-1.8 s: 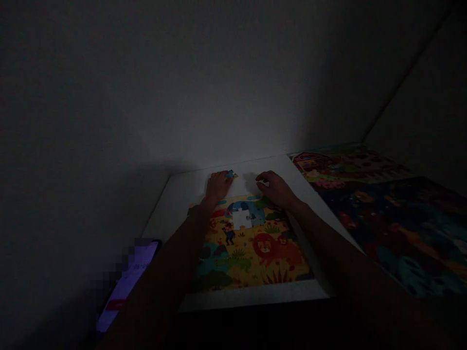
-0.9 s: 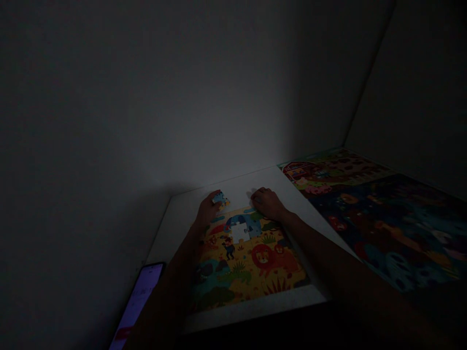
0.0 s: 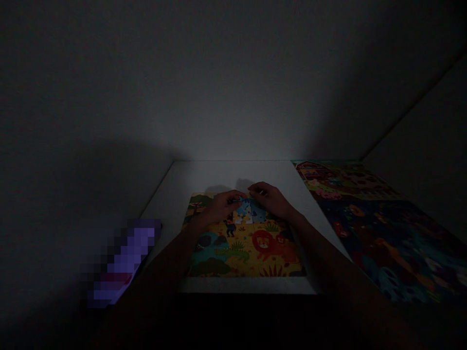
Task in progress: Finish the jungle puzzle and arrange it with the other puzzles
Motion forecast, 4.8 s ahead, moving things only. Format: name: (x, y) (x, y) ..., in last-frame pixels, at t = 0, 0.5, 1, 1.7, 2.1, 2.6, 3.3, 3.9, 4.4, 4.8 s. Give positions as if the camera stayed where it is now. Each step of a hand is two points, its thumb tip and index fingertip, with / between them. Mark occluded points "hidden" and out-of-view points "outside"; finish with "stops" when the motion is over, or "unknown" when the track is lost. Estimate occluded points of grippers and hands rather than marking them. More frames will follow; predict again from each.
left hand: (240, 203)/(246, 197) (243, 206)/(245, 201) (240, 213)/(246, 203) (238, 217)/(246, 208) (238, 218)/(246, 209) (239, 219)/(245, 210) (242, 219)/(244, 210) (237, 208)/(241, 207) (238, 207)/(242, 203) (246, 215)/(244, 196)
right hand: (251, 192)/(248, 191) (244, 206)/(245, 200) (248, 212)/(247, 202) (247, 213)/(247, 206) (247, 212)/(247, 206) (250, 211)/(247, 207) (252, 211)/(246, 208) (248, 210)/(243, 210) (247, 210)/(245, 210) (246, 204)/(246, 199)

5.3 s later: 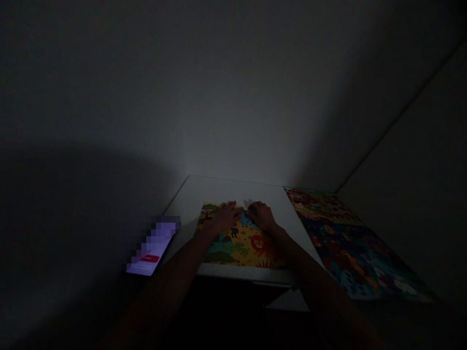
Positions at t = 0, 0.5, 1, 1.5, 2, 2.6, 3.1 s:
left hand: (240, 216)/(242, 209) (220, 229)/(218, 217) (221, 229)/(217, 217) (221, 230)/(217, 217) (218, 230)/(218, 219) (217, 232)/(219, 221) (222, 234)/(223, 222)
right hand: (247, 213)/(249, 209) (249, 211)/(249, 210) (223, 223)/(229, 213) (248, 221)/(251, 211) (265, 227)/(264, 220) (260, 252)/(263, 237) (265, 254)/(267, 240)

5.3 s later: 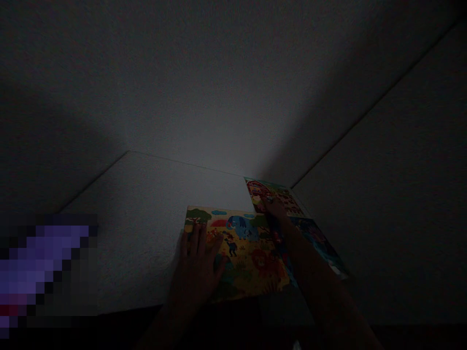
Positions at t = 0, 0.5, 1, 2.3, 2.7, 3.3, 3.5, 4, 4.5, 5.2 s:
farm puzzle with red barn: hidden (248, 193) (230, 190) (221, 189) stops
dark blue picture puzzle: (315, 248) (315, 248) (315, 248) (305, 247) (296, 231) (280, 204) (278, 200) stops

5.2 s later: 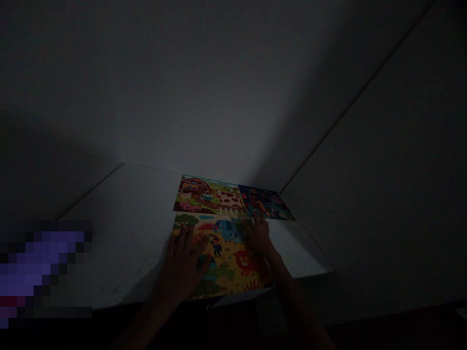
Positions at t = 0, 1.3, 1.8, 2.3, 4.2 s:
yellow jungle animal puzzle: (221, 252) (263, 248) (278, 247) (285, 246) (286, 249)
left hand: (207, 257)/(206, 238) (261, 254)/(254, 238) (279, 253)/(270, 237) (287, 251)/(277, 236) (213, 216)/(212, 207)

